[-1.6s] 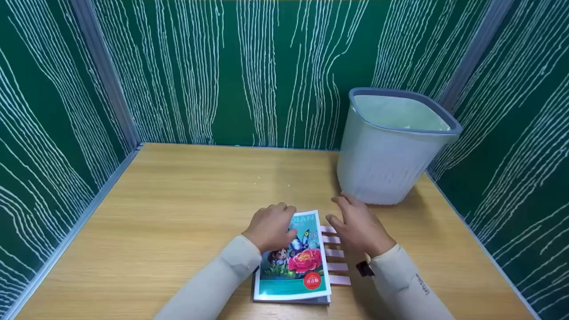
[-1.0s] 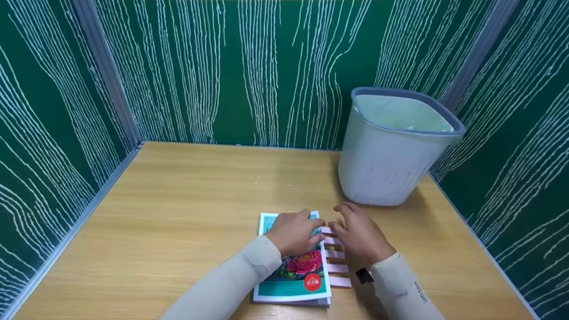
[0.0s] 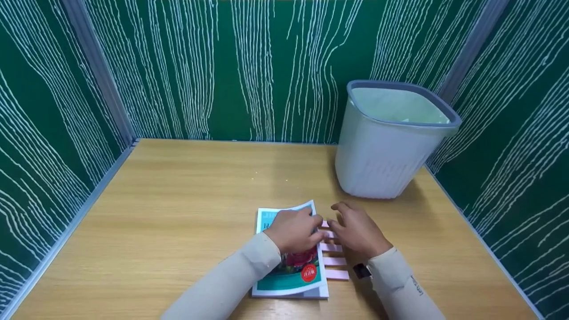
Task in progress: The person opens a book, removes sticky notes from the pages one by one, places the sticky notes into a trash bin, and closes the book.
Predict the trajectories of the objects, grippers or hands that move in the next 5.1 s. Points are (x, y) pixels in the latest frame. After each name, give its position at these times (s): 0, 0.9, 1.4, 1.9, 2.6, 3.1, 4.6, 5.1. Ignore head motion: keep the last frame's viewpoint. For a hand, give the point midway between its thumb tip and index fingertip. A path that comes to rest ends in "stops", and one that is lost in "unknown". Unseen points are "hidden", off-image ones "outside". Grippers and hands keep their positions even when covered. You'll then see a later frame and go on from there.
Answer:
paperback book with teal cover: (290, 251) (289, 253) (284, 252) (273, 250) (268, 250) stops
left hand: (336, 231) (304, 212) (278, 212) (254, 214) (234, 225) stops
right hand: (341, 213) (338, 218) (334, 222) (330, 226) (328, 227) (326, 228) (300, 215) (277, 229)

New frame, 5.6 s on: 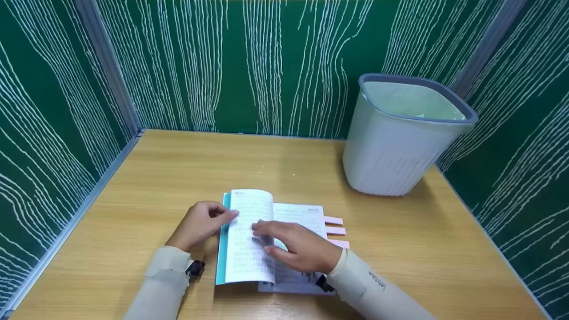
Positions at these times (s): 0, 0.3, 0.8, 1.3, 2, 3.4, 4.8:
green square sticky note: (289, 250) (289, 250) (289, 250) (293, 247) (293, 248) (292, 248) (294, 237)
left hand: (246, 213) (245, 218) (242, 219) (237, 217) (240, 218) (238, 223) (238, 223)
right hand: (270, 238) (268, 242) (276, 242) (298, 251) (299, 251) (301, 254) (311, 234)

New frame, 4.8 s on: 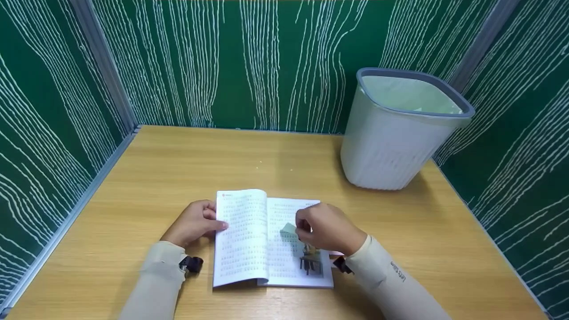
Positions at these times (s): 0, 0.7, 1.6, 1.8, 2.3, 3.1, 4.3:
green square sticky note: (293, 231) (296, 222) (308, 203) (312, 195) (320, 182) (335, 160) (361, 131)
right hand: (310, 228) (315, 221) (326, 199) (330, 192) (339, 180) (355, 160) (381, 132)

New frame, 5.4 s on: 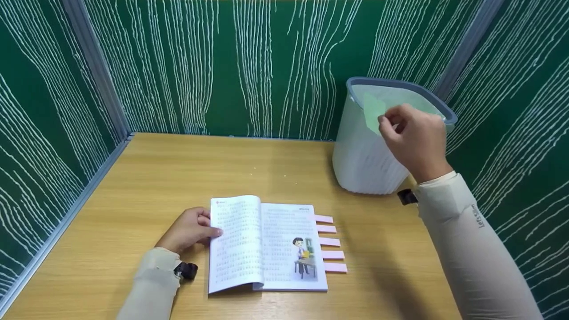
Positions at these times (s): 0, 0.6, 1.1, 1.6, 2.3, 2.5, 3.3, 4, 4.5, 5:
green square sticky note: (375, 115) (386, 102) (395, 95) (404, 93) (405, 94) (409, 95) hidden hidden hidden hidden
right hand: (394, 116) (406, 105) (414, 97) (421, 93) (422, 93) (425, 94) (426, 95) (407, 105) (384, 124) (364, 145)

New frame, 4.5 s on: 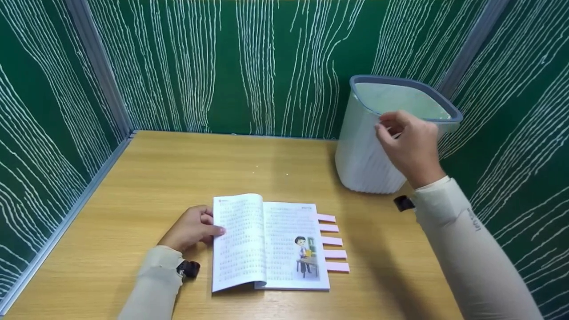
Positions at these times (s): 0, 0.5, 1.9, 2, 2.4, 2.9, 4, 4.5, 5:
right hand: (389, 120) (369, 142) (345, 187) (344, 189) (341, 198) (339, 204) (338, 216) (338, 216) (341, 212)

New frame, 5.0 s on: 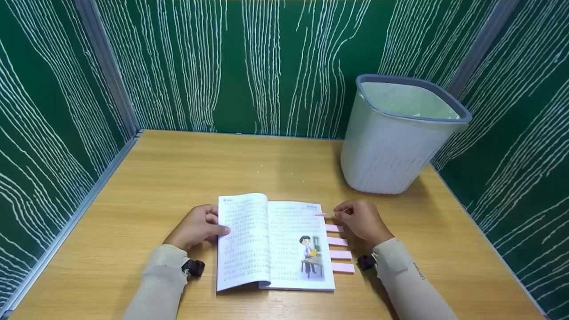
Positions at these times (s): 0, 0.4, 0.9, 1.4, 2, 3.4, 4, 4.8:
pink sticky note strip: (326, 214) (326, 211) (329, 206) (332, 196) (344, 178) (382, 116) (396, 102) (400, 99)
right hand: (346, 212) (347, 208) (348, 205) (351, 200) (365, 181) (405, 119) (419, 104) (425, 99)

